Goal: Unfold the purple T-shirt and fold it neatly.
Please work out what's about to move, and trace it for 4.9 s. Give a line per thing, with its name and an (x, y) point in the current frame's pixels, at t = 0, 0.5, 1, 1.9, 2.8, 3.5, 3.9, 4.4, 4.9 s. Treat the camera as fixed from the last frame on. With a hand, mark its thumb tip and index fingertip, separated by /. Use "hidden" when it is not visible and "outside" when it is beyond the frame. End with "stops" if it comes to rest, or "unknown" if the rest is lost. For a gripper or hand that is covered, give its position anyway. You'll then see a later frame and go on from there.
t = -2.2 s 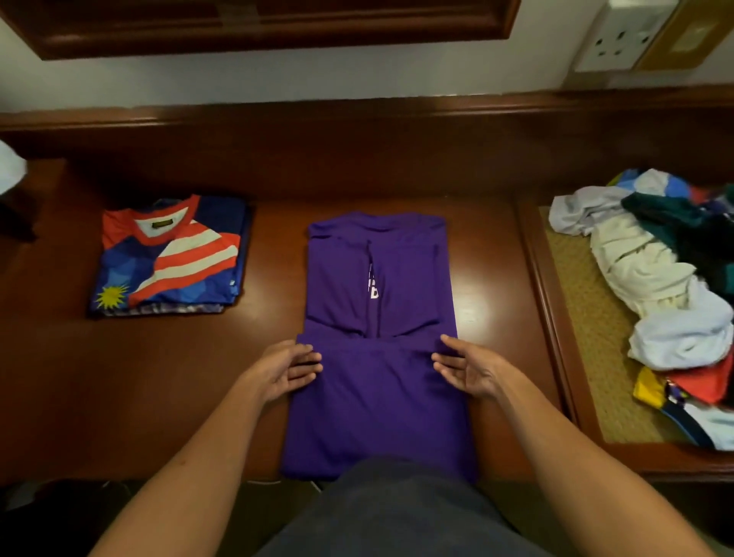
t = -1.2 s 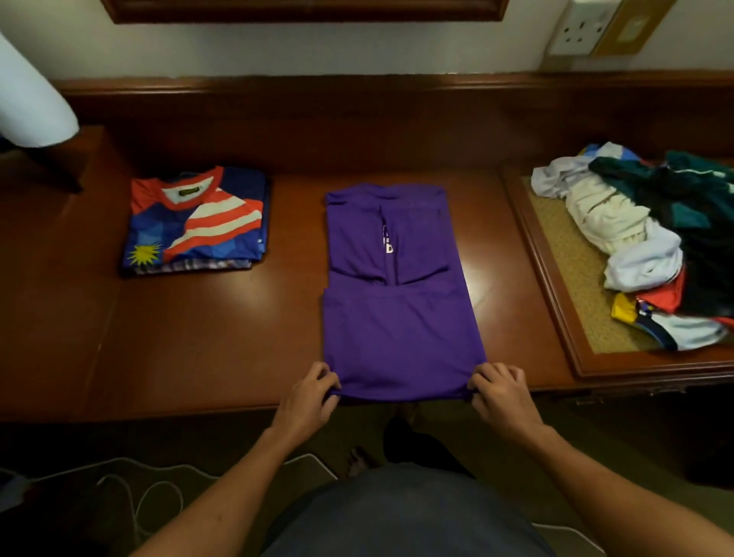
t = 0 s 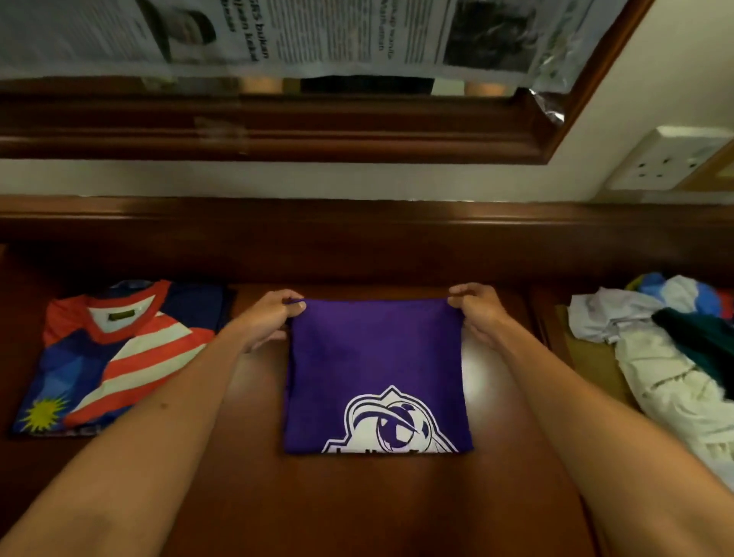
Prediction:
purple T-shirt: (376, 374) (370, 384) (361, 438) (369, 471) (380, 453) (379, 440) (381, 439) (376, 506) outside
left hand: (305, 306)/(311, 306) (313, 446)/(301, 443) (266, 548)/(267, 539) (289, 469)/(282, 455) (327, 411)/(321, 392) (316, 357)/(315, 354) (308, 359)/(292, 340) (314, 495)/(316, 485) outside/(305, 506)
right hand: (447, 303)/(446, 294) (310, 402)/(300, 373) (316, 459)/(313, 438) (481, 482)/(479, 453) (439, 417)/(447, 397) (468, 376)/(469, 373) (467, 383)/(485, 365) (448, 497)/(457, 484) outside/(426, 501)

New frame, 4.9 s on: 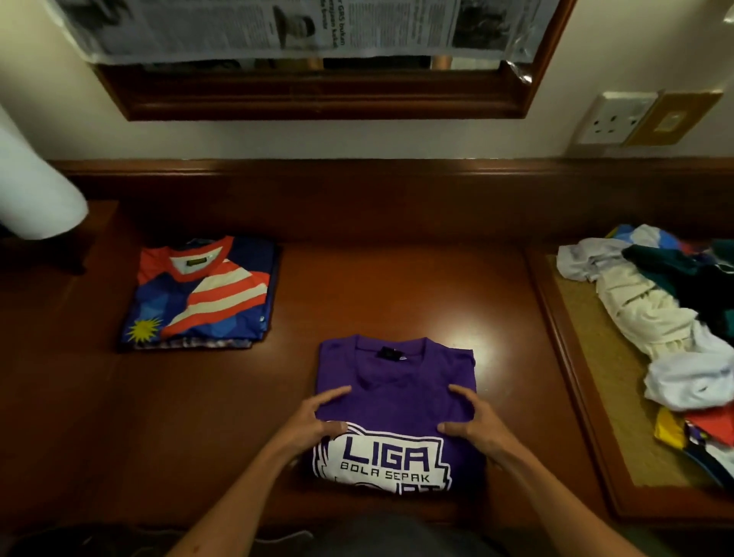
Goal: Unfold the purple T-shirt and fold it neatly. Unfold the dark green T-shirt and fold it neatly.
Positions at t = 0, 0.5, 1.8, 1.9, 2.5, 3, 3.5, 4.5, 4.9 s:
purple T-shirt: (396, 413) (368, 392) (227, 295) (225, 295) (208, 287) (201, 287) stops
dark green T-shirt with black sleeves: (690, 281) (690, 281) (690, 281) (690, 281) (690, 281) (690, 281) outside (548, 344) (396, 409)
left hand: (349, 429)/(352, 386) (320, 408)/(316, 365) (152, 326)/(157, 305) (151, 326)/(157, 306) (226, 324)/(231, 303) (428, 313)/(430, 296) (654, 278)/(653, 262) (412, 317)/(426, 320) (334, 353)/(342, 355)
right hand: (435, 429)/(445, 387) (403, 397)/(414, 347) (244, 317)/(264, 285) (247, 315)/(265, 287) (315, 319)/(327, 289) (516, 333)/(528, 311) outside (501, 336)/(493, 338) (406, 334)/(402, 339)

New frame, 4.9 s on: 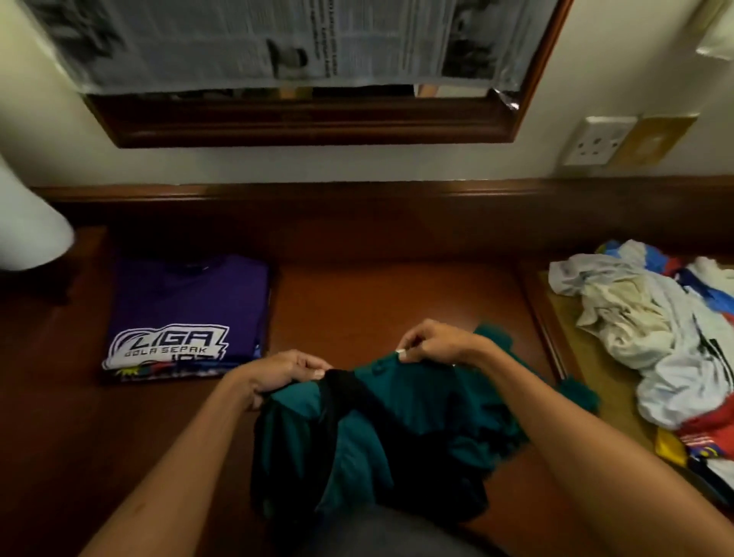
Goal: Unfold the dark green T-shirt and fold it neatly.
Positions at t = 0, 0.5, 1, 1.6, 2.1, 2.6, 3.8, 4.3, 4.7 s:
dark green T-shirt with black sleeves: (396, 436) (366, 424) (348, 445) (394, 445) (482, 421) (562, 420) (470, 456) (403, 479) (409, 488)
left hand: (330, 380)/(339, 382) (300, 397)/(273, 407) (309, 466)/(298, 459) (353, 360)/(346, 357) (419, 344)/(398, 336) (406, 337)/(402, 330) (309, 470)/(260, 477) (301, 507)/(277, 520) (335, 466)/(327, 445)
right hand: (403, 357)/(399, 363) (344, 378)/(352, 370) (353, 372)/(355, 376) (383, 398)/(383, 405) (542, 393)/(537, 393) (559, 373)/(547, 384) (408, 373)/(407, 377) (359, 418)/(375, 413) (447, 478)/(448, 465)

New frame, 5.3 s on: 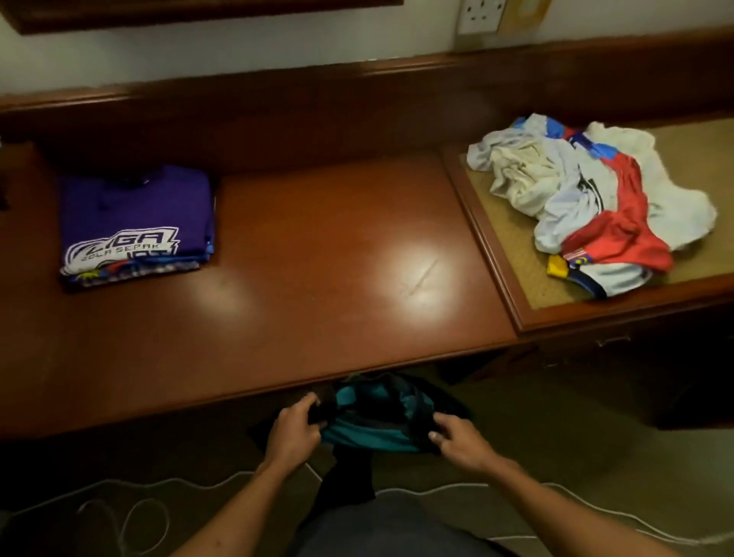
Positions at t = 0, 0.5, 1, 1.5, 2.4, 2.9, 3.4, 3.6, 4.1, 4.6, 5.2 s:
dark green T-shirt with black sleeves: (373, 419) (374, 447) (392, 450) (384, 435) (385, 406) (380, 310) (374, 273) (368, 261) (362, 245) (361, 253) (367, 272)
left hand: (321, 424)/(324, 413) (301, 445)/(302, 425) (253, 439)/(258, 437) (230, 437)/(228, 428) (233, 428)/(235, 379) (216, 288)/(222, 232) (247, 197)/(258, 169) (252, 168)/(255, 161) (255, 164)/(263, 157) (261, 193)/(257, 177) (258, 360)/(241, 370)
right hand: (431, 430)/(430, 416) (464, 420)/(472, 441) (527, 448)/(534, 424) (543, 426)/(560, 420) (584, 373)/(549, 337) (569, 223)/(536, 191) (476, 160)/(480, 142) (474, 160)/(463, 136) (445, 156)/(437, 139) (432, 177)/(436, 160) (509, 310)/(517, 315)

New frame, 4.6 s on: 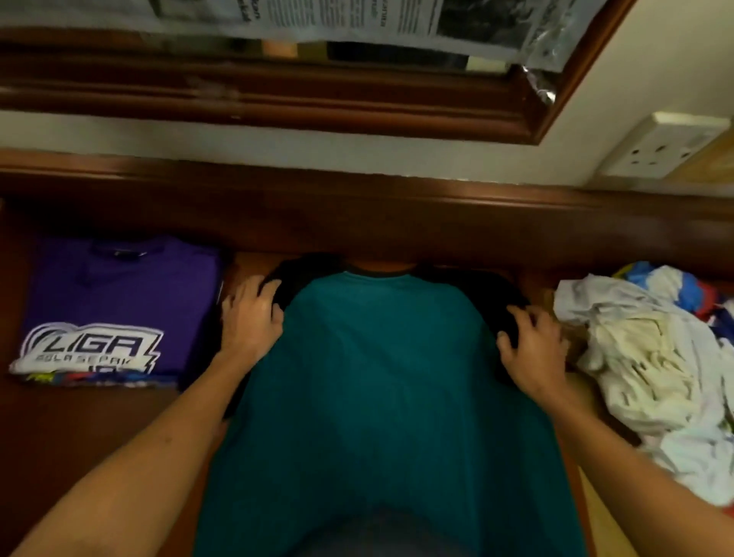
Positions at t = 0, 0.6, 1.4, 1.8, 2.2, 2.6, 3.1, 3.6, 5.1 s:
dark green T-shirt with black sleeves: (384, 402) (386, 441) (392, 450) (394, 465) (398, 447) (439, 386) (498, 376) (506, 361) (464, 383)
left hand: (273, 310)/(274, 285) outside outside (281, 498)/(285, 484) (398, 395)/(405, 391) (494, 346)/(553, 337) (601, 287)/(595, 292) (605, 297)/(617, 293) (506, 327)/(504, 309)
right hand: (503, 338)/(513, 312) outside outside (574, 538)/(576, 519) (573, 469)/(577, 457) (561, 400)/(574, 357) (624, 335)/(637, 307) (587, 324)/(620, 316) (552, 351)/(556, 337)

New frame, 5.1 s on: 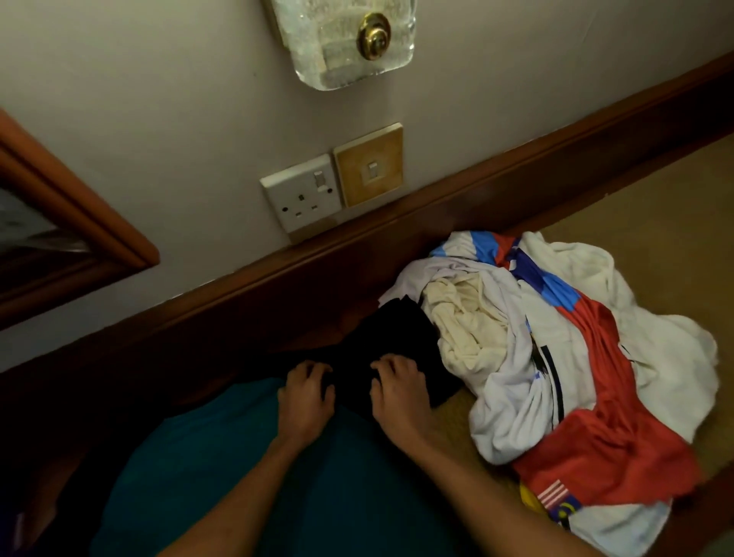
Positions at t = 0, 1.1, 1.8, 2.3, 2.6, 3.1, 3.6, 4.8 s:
dark green T-shirt with black sleeves: (304, 477) outside outside outside outside outside outside (174, 545)
left hand: (332, 385)/(327, 367) outside outside outside outside outside outside (44, 536)/(29, 519)
right hand: (375, 389)/(374, 372) (254, 517)/(246, 467) outside outside outside outside outside (108, 456)/(120, 427)

